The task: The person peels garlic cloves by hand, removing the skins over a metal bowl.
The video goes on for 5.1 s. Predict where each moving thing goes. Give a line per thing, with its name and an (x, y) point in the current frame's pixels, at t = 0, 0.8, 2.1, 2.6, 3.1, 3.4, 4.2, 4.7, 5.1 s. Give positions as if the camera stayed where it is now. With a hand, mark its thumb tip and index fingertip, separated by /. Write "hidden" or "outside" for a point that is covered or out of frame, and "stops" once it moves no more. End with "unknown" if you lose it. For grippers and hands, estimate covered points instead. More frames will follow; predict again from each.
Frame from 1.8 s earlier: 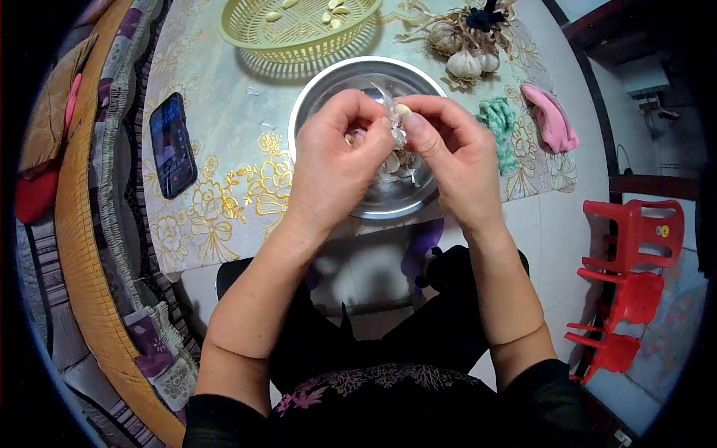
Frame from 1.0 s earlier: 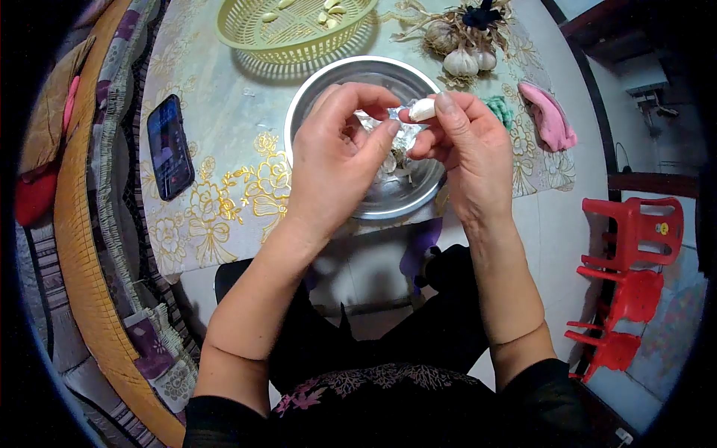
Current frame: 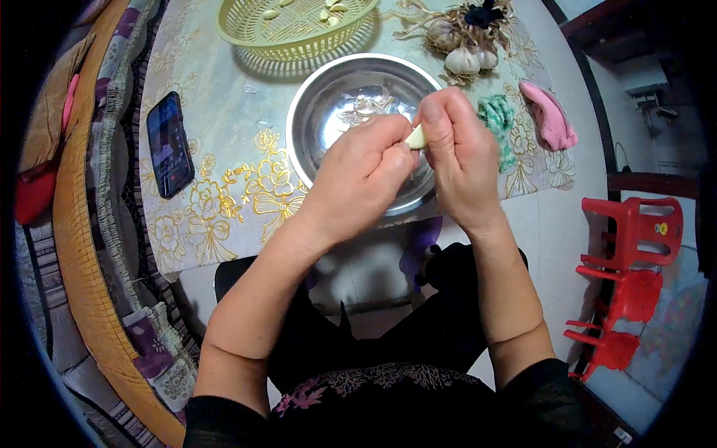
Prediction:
pale garlic clove: (416, 138) (421, 124) (444, 95) (425, 89) (431, 82) (437, 80) (422, 95) (447, 82) (418, 86)
left hand: (400, 147)/(409, 151) (400, 125)/(397, 128) (212, 256)/(202, 216) (267, 373)/(269, 357) (277, 350)/(270, 338) (275, 355)/(269, 346) (259, 330)/(252, 326) (423, 80)/(421, 70) (404, 106)/(393, 98)
right hand: (424, 109)/(423, 115) (440, 92)/(419, 113) (467, 85)/(435, 77) (444, 74)/(409, 73) (448, 71)/(416, 69) (455, 69)/(422, 67) (449, 80)/(419, 78) (473, 71)/(446, 70) (447, 77)/(427, 69)

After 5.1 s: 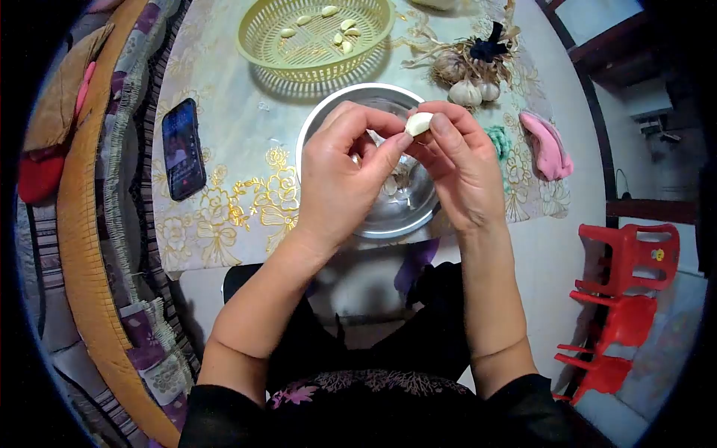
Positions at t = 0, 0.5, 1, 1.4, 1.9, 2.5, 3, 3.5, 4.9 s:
pale garlic clove: (418, 123) (414, 131) (414, 129) (435, 120) (434, 121) (425, 133) (423, 135) (426, 136) (439, 86)
left hand: (404, 141)/(395, 133) (384, 139)/(380, 137) (391, 147)/(380, 147) (386, 140)/(382, 141) (382, 138)/(373, 136) (407, 154)/(396, 140) (392, 137)/(384, 128) (392, 132)/(389, 124) (399, 156)/(384, 127)
right hand: (444, 118)/(428, 107) (426, 128)/(416, 118) (419, 135)/(410, 120) (448, 122)/(422, 117) (451, 125)/(420, 111) (423, 139)/(408, 130) (434, 137)/(411, 127) (437, 135)/(415, 124) (418, 88)/(420, 75)

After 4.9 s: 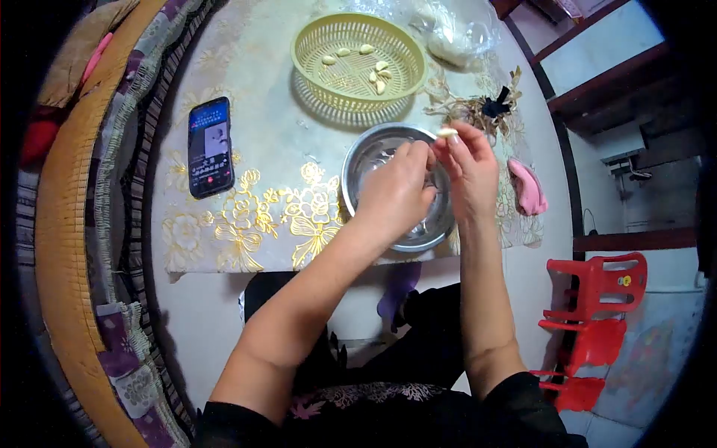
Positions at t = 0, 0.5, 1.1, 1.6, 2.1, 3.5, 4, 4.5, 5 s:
pale garlic clove: (447, 132) (342, 79) stops
garlic clove: hidden (418, 163) (454, 163) (453, 169) (451, 167) (451, 183) (445, 181) (447, 183) (442, 196)
unpeeled garlic clove: hidden (410, 167) (446, 162) (446, 166) (446, 166) (427, 170) (417, 194) (424, 199) hidden
left hand: (432, 185)/(425, 161) (396, 121)/(431, 140) (453, 167)/(448, 149) (447, 171)/(449, 161) (445, 170)/(448, 159) (421, 153)/(441, 160) (447, 190)/(446, 172) (447, 188)/(444, 163) (433, 203)/(446, 162)
right hand: (453, 135)/(453, 125) (464, 130)/(457, 121) (451, 171)/(454, 156) (455, 177)/(453, 167) (455, 175)/(449, 169) (463, 171)/(447, 169) (458, 172)/(446, 158) (457, 174)/(450, 179) (453, 178)/(447, 187)

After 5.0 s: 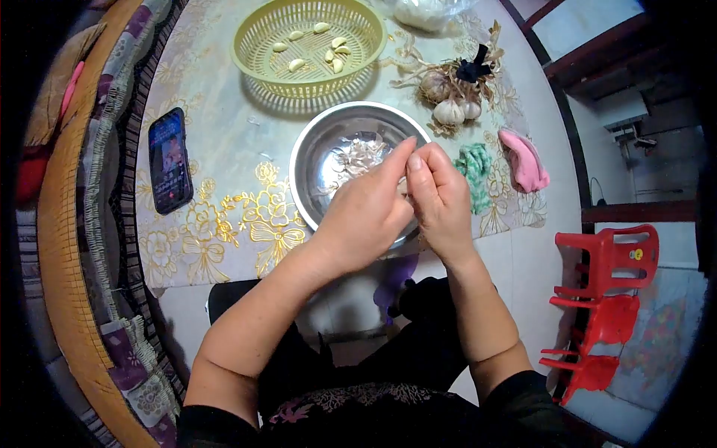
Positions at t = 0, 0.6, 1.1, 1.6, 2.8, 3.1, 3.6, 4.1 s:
garlic clove: (403, 185) (407, 188) hidden hidden (414, 171) (419, 166) (406, 162) (401, 170)
left hand: (393, 194)/(407, 142) (399, 196)/(410, 149) (413, 193)/(410, 141) (399, 186)/(404, 146) (394, 179)/(407, 144) (393, 162)/(395, 147) (395, 171)/(390, 157) (395, 170)/(391, 161)
right hand: (413, 161)/(410, 173) (417, 160)/(402, 176) (420, 155)/(408, 162) (420, 155)/(414, 172) (440, 138)/(410, 160) (443, 138)/(413, 155) (419, 146)/(391, 153) (411, 157)/(391, 166)

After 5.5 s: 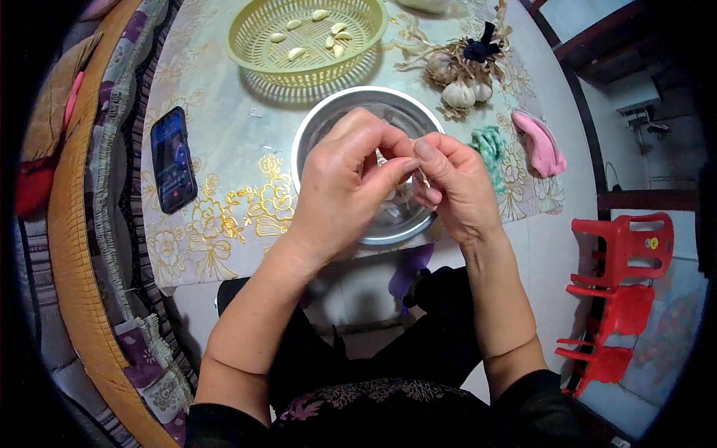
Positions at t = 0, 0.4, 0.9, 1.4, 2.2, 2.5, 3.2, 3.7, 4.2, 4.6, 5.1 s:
garlic clove: (417, 166) (453, 132) (415, 149) (406, 151) (428, 136) (410, 148) (418, 151) (410, 155) (429, 144) (414, 148) (402, 146)
left hand: (411, 163)/(401, 152) (399, 153)/(398, 145) (408, 161)/(402, 135) (394, 152)/(385, 143) (390, 147)/(397, 129) (407, 158)/(404, 136) (402, 161)/(404, 150) (397, 162)/(387, 157) (384, 146)/(378, 143) (395, 157)/(396, 148) (386, 152)/(375, 147)
right hand: (422, 144)/(409, 152) (474, 119)/(447, 115) (433, 138)/(410, 130) (417, 153)/(404, 137) (444, 130)/(426, 115) (426, 139)/(413, 126) (428, 138)/(415, 146) (419, 142)/(403, 142) (450, 130)/(433, 129) (429, 138)/(424, 135) (417, 159)/(422, 119)

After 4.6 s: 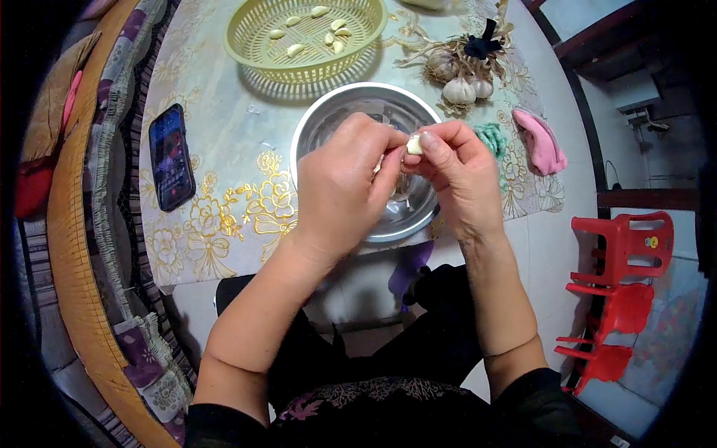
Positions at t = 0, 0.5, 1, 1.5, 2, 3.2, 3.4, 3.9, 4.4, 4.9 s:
garlic clove: (414, 144) (403, 142) (439, 128) (415, 145) (448, 121) (422, 138) (417, 143) (425, 141) (428, 141) (433, 135)
left hand: (395, 153)/(396, 144) (386, 148)/(375, 143) (379, 137)/(375, 135) (402, 152)/(395, 136) (432, 192)/(422, 191) (397, 143)/(393, 131) (401, 152)/(399, 136) (409, 152)/(403, 150) (405, 152)/(398, 134) (401, 153)/(393, 148)
right hand: (430, 134)/(425, 131) (417, 155)/(423, 115) (437, 137)/(431, 112) (421, 150)/(405, 134) (463, 121)/(439, 109) (437, 136)/(426, 121) (427, 142)/(417, 125) (443, 134)/(423, 125) (444, 133)/(426, 118) (450, 133)/(437, 116)

